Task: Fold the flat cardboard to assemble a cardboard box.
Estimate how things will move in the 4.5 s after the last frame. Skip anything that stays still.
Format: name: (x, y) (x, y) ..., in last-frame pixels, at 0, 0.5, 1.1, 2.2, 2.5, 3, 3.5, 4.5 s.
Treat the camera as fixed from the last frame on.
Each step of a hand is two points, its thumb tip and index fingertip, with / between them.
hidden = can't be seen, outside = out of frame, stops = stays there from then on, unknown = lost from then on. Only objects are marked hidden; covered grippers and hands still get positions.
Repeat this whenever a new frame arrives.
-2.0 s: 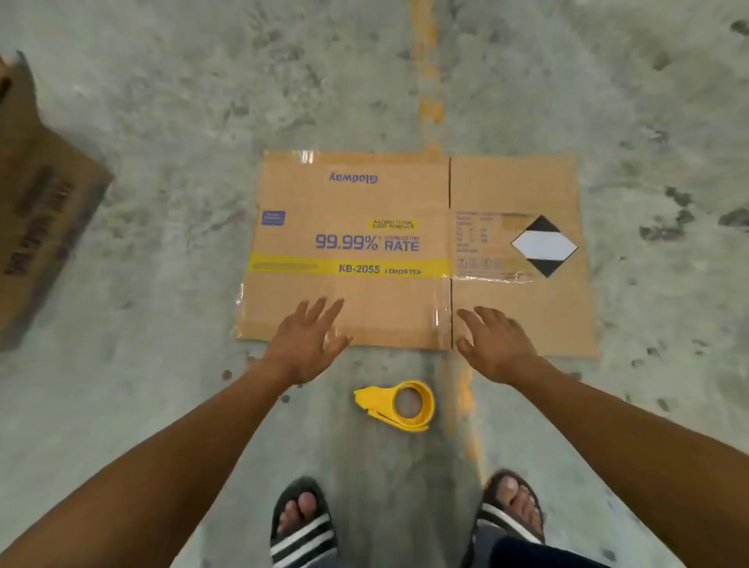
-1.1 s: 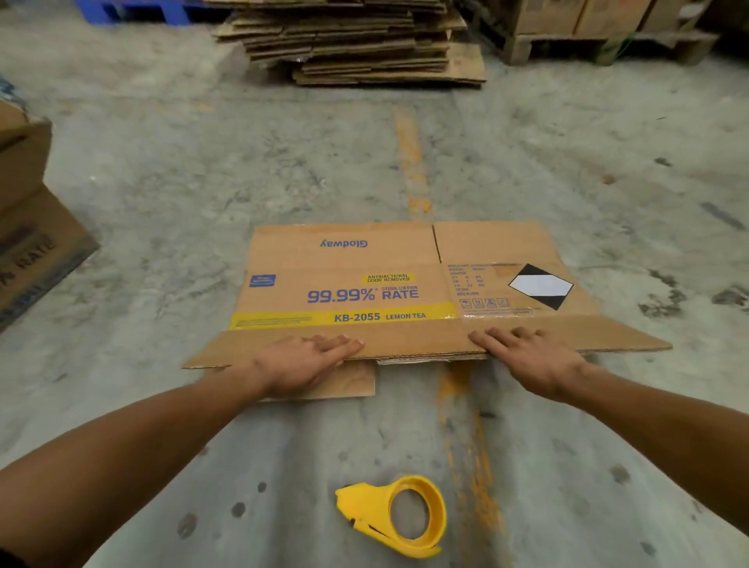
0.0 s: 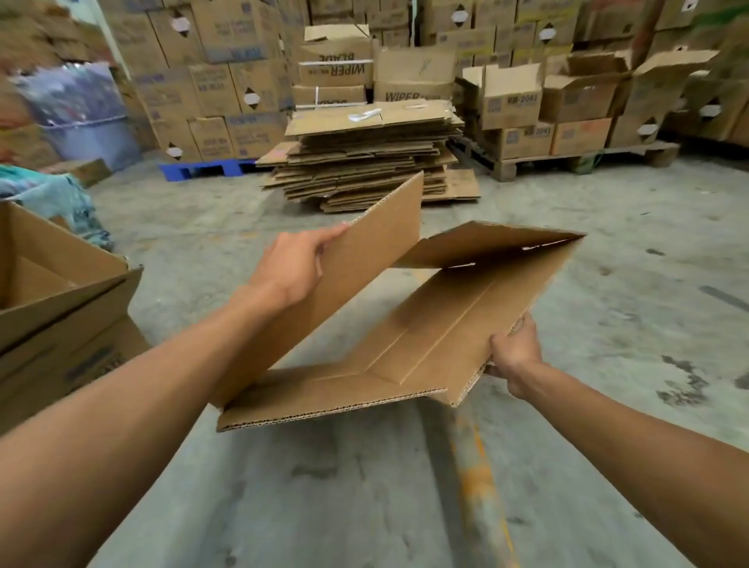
brown cardboard box with yellow stripe: (392, 316) (411, 362) (386, 253) (440, 299) (555, 314) (559, 316) (395, 273) (451, 272)
left hand: (314, 248)/(347, 220) (336, 258)/(337, 235) (286, 103)/(272, 70) (378, 161)/(407, 121) (393, 174)/(370, 118) (379, 162)/(393, 135) (281, 121)/(276, 150) (346, 261)/(357, 221)
right hand: (496, 340)/(507, 315) (539, 242)/(526, 243) (392, 145)/(437, 210) (578, 172)/(560, 97) (733, 195)/(717, 113) outside (586, 52)/(533, 140) (568, 171)/(570, 174)

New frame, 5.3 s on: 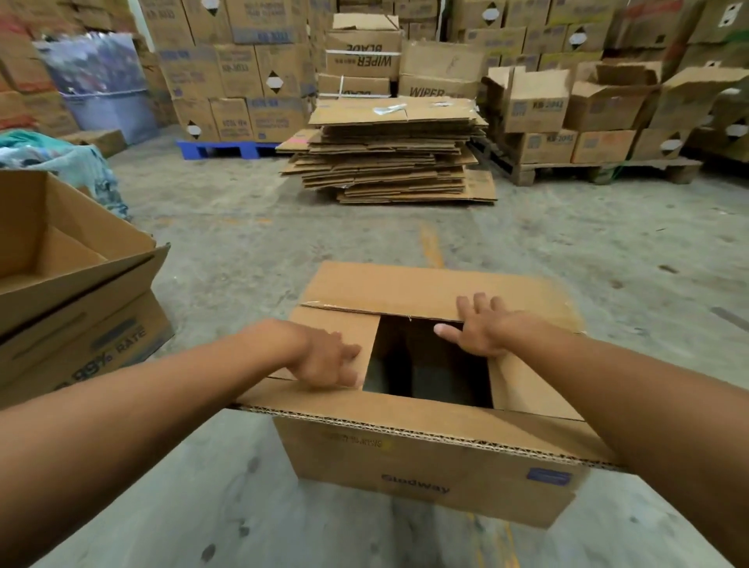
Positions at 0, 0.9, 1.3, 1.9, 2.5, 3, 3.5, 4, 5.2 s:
brown cardboard box with yellow stripe: (427, 392) (359, 367) (353, 345) (435, 355) (392, 377) stops
yellow tape dispenser: hidden (358, 553) (358, 553) (358, 553) (437, 465) (361, 567) (367, 488) (405, 455) (424, 291)
left hand: (370, 375)/(363, 345) (269, 302)/(259, 282) (264, 281)/(254, 259) (364, 304)/(360, 277) (403, 212)/(397, 182) (325, 305)/(319, 278) (318, 531)/(314, 496) (330, 475)/(327, 443) (393, 269)/(397, 285)
right hand: (436, 327)/(464, 297) (438, 295)/(447, 275) (438, 269)/(450, 249) (469, 303)/(479, 281) (452, 515)/(416, 455) outside/(331, 517) (372, 440)/(344, 423) (418, 409)/(391, 399) (441, 253)/(411, 275)

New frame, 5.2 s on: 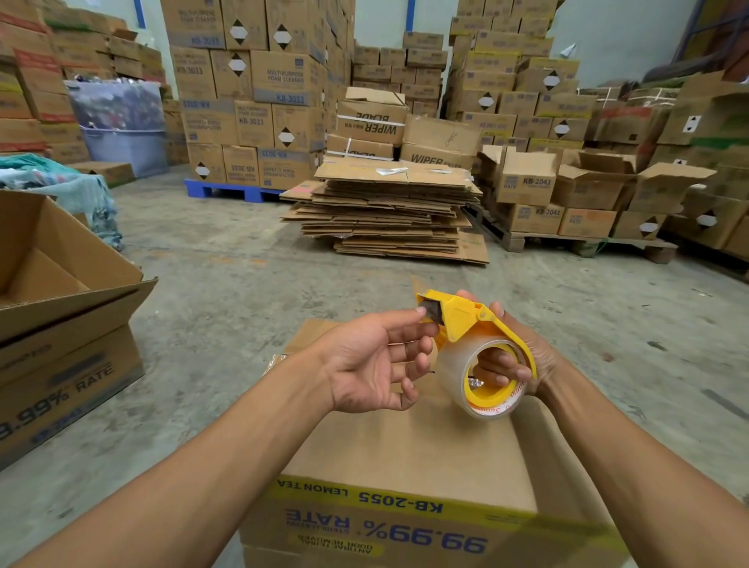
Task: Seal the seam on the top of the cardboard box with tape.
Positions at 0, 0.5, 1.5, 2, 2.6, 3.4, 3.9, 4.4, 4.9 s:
yellow tape dispenser: (476, 351) (477, 341) (532, 357) (461, 335) (430, 352) (407, 354) (416, 367) (437, 371) (393, 371)
left hand: (434, 319)/(438, 338) (431, 327)/(435, 332) (325, 346)/(322, 348) (302, 316)/(305, 322) (269, 352)/(277, 356) (261, 344)/(260, 357) (276, 374)/(280, 382) (284, 339)/(282, 321) (319, 382)/(312, 344)
right hand: (486, 305)/(450, 327) (488, 294)/(447, 286) (544, 325)/(484, 305) (438, 310)/(417, 297) (406, 330)/(388, 319) (381, 340)/(369, 332) (393, 350)/(379, 343) (408, 353)/(398, 347) (365, 353)/(353, 346)

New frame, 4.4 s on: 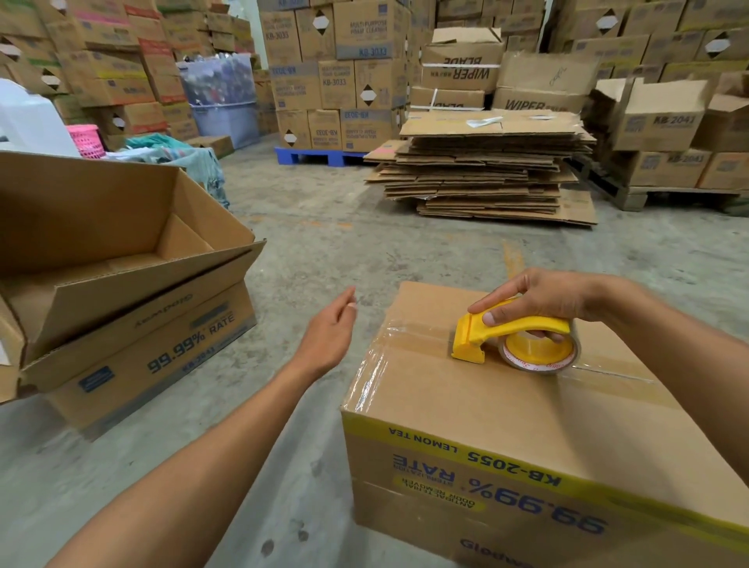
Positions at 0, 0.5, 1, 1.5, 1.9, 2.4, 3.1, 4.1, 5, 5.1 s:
yellow tape dispenser: (518, 340) (470, 336) (451, 308) (491, 323) (510, 322) (612, 326) outside outside outside outside
left hand: (354, 300)/(351, 283) (389, 344)/(381, 306) (350, 332)/(341, 294) (366, 347)/(361, 302) (446, 360)/(432, 308) (468, 364)/(454, 300) (545, 394)/(508, 322) (691, 397)/(664, 368) outside/(714, 438) outside/(710, 439)
right hand: (484, 319)/(471, 313) (438, 317)/(424, 310) (432, 309)/(403, 290) (468, 327)/(439, 309) (487, 321)/(453, 302) (588, 322)/(541, 303) outside/(691, 331) (722, 437)/outside outside outside

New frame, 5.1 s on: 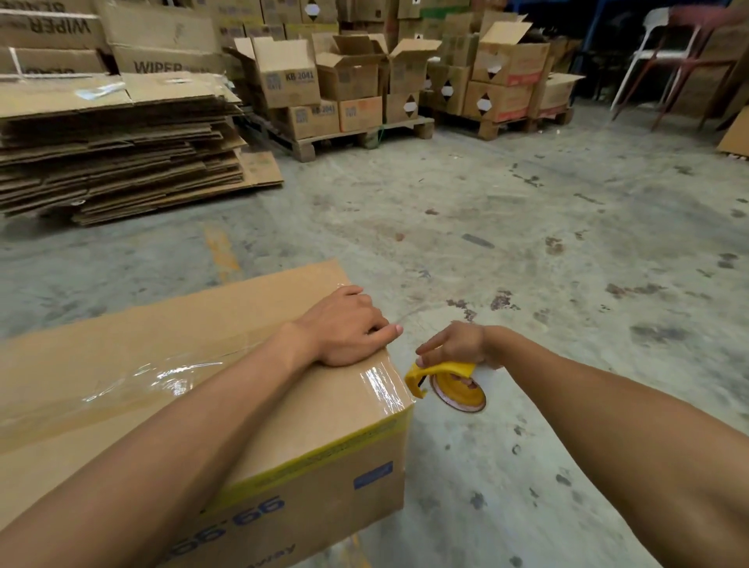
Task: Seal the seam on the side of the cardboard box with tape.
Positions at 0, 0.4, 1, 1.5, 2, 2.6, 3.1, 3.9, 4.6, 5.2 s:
yellow tape dispenser: (448, 384) (462, 344) (452, 331) (447, 283) (438, 271) (437, 244) (388, 329) (362, 299) (363, 289) (354, 252)
left hand: (400, 324)/(368, 344) (368, 287)/(362, 300) (397, 277)/(400, 327) (388, 275)/(403, 285) (360, 284)/(356, 297) (340, 213)/(325, 231) (333, 271)/(313, 279) (334, 221)/(320, 195) (335, 240)/(356, 243) (278, 212)/(298, 201)
right hand: (415, 364)/(416, 355) (464, 306)/(451, 326) (457, 281)/(443, 310) (452, 230)/(442, 261) (444, 220)/(402, 223) (411, 206)/(397, 195) (357, 280)/(361, 262) (334, 258)/(348, 239) (337, 259)/(341, 242) (318, 221)/(319, 221)

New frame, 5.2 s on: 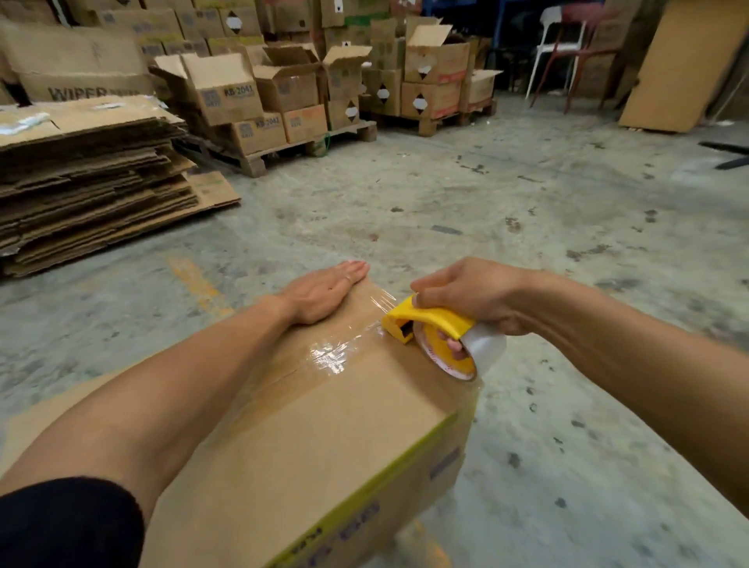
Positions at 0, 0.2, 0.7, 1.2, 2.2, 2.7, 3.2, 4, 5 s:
yellow tape dispenser: (445, 335) (436, 339) (478, 461) (458, 479) outside outside outside outside outside
left hand: (350, 278)/(364, 266) (367, 297)/(385, 284) (396, 367)/(425, 363) (413, 390)/(451, 384) (461, 453)/(483, 398) (484, 509)/(477, 516) (446, 436)/(449, 413) (435, 436)/(415, 394) (391, 362)/(405, 323)
right hand: (411, 301)/(406, 298) (405, 302)/(406, 309) (449, 407)/(443, 394) (439, 418)/(433, 411) outside outside outside outside outside/(466, 567)

